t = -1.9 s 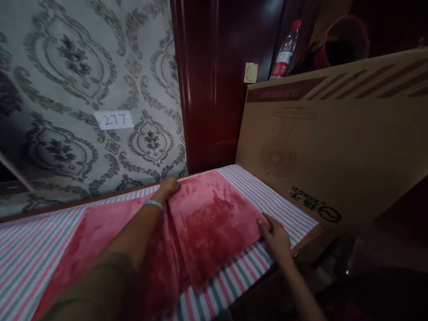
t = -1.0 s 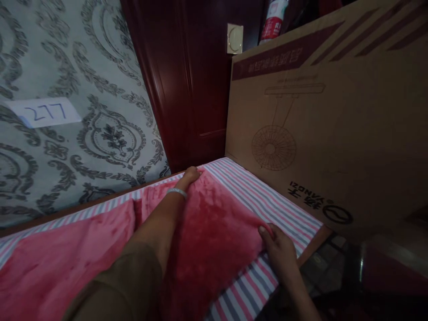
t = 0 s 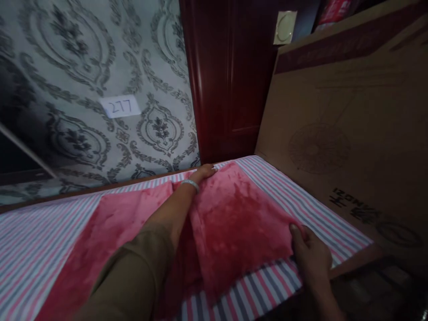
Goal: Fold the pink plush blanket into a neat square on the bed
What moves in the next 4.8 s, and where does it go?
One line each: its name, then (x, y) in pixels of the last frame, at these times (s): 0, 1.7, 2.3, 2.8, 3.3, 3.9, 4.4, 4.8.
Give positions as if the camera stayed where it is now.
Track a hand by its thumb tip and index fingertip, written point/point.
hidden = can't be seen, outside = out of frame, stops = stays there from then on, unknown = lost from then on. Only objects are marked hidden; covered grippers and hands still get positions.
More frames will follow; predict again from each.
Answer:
pink plush blanket: (191, 239) (156, 261) (105, 268) (112, 265) (112, 263) (102, 271) (92, 290) (96, 312)
right hand: (292, 224)/(290, 235) (193, 262)/(178, 250) outside outside outside (174, 274)/(186, 238) (166, 287)/(183, 241) (176, 298)/(185, 253)

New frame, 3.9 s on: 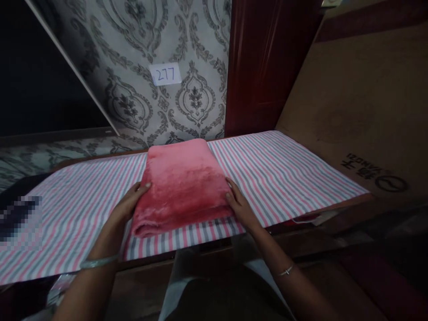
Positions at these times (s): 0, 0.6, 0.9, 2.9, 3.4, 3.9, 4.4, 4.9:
pink plush blanket: (182, 185) (181, 192) (182, 204) (174, 188) (185, 199) stops
left hand: (154, 185)/(152, 183) (149, 204)/(145, 190) (145, 217)/(142, 202) unknown
right hand: (227, 191)/(227, 178) (221, 199)/(224, 180) (227, 206)/(226, 188) (154, 176)/(151, 174) (152, 174)/(148, 168) (173, 169)/(169, 160) (151, 185)/(149, 177) (153, 185)/(150, 177)

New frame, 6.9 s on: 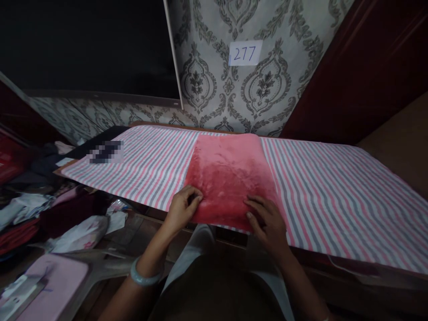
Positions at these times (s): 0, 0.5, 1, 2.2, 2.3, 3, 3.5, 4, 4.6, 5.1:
left hand: (200, 195)/(202, 199) (201, 194)/(204, 198) (203, 197)/(207, 197) (205, 199)/(207, 202) (205, 198)/(207, 202) (206, 198)/(206, 202) (204, 200)/(208, 203) (204, 200)/(207, 202) (204, 201)/(207, 203) (205, 203)/(210, 206)
right hand: (250, 212)/(245, 202) (211, 197)/(206, 194) (213, 196)/(209, 199) (218, 192)/(214, 194) (220, 190)/(216, 192) (213, 198)/(209, 200) (214, 196)/(211, 198) (212, 195)/(210, 197) (211, 197)/(211, 198) (213, 199)/(215, 200)

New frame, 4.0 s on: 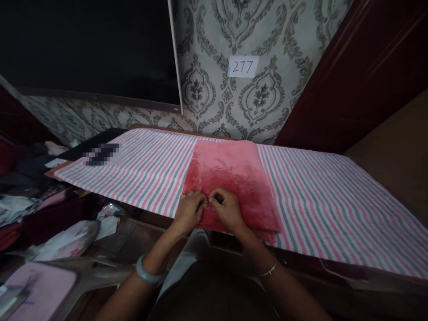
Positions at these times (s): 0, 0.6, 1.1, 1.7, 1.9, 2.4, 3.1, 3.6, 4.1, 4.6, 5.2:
left hand: (202, 205)/(206, 207) (203, 205)/(206, 207) (203, 208)/(208, 210) (204, 209)/(210, 212) (205, 209)/(210, 211) (205, 208)/(208, 212) (185, 199)/(178, 211) (191, 196)/(181, 207) (190, 199)/(182, 206) (195, 201)/(187, 208) (221, 221)/(228, 207)
right hand: (210, 200)/(209, 202) (210, 201)/(210, 202) (212, 204)/(214, 204) (211, 207)/(212, 208) (213, 206)/(214, 206) (225, 198)/(226, 198) (284, 233)/(279, 232) (263, 205)/(269, 214) (266, 207)/(272, 217) (251, 218)/(242, 212) (271, 227)/(263, 223)

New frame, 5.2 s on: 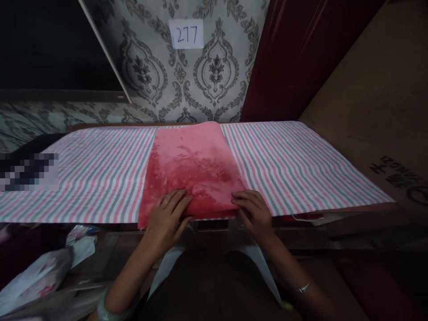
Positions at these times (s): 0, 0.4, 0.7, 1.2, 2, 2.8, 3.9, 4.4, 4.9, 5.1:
left hand: (190, 214)/(194, 197) (178, 206)/(186, 197) (179, 200)/(183, 193) (221, 216)/(235, 209) (232, 191)/(238, 188) (225, 208)/(234, 206) unknown
right hand: (239, 205)/(230, 203) (245, 197)/(241, 192) (244, 199)/(235, 192) (248, 186)/(241, 185) (248, 184)/(243, 185) (218, 130)/(211, 123) (219, 120)/(214, 123) (222, 134)/(219, 134) (245, 192)/(242, 179) (245, 196)/(238, 188)

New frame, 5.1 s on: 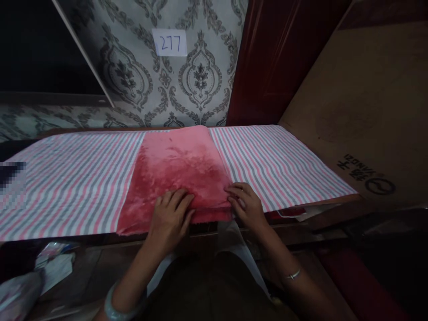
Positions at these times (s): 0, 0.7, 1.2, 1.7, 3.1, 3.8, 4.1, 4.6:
left hand: (191, 206)/(193, 196) (155, 216)/(157, 202) (130, 196)/(130, 190) (145, 193)/(141, 182) (153, 215)/(161, 204) (144, 216)/(157, 199) (145, 213)/(155, 202) (141, 218)/(151, 205)
right hand: (230, 196)/(224, 190) (216, 216)/(211, 198) (235, 191)/(232, 183) (225, 189)/(230, 169) (193, 198)/(183, 198) (206, 201)/(187, 192) (210, 204)/(194, 194) (212, 202)/(197, 195)

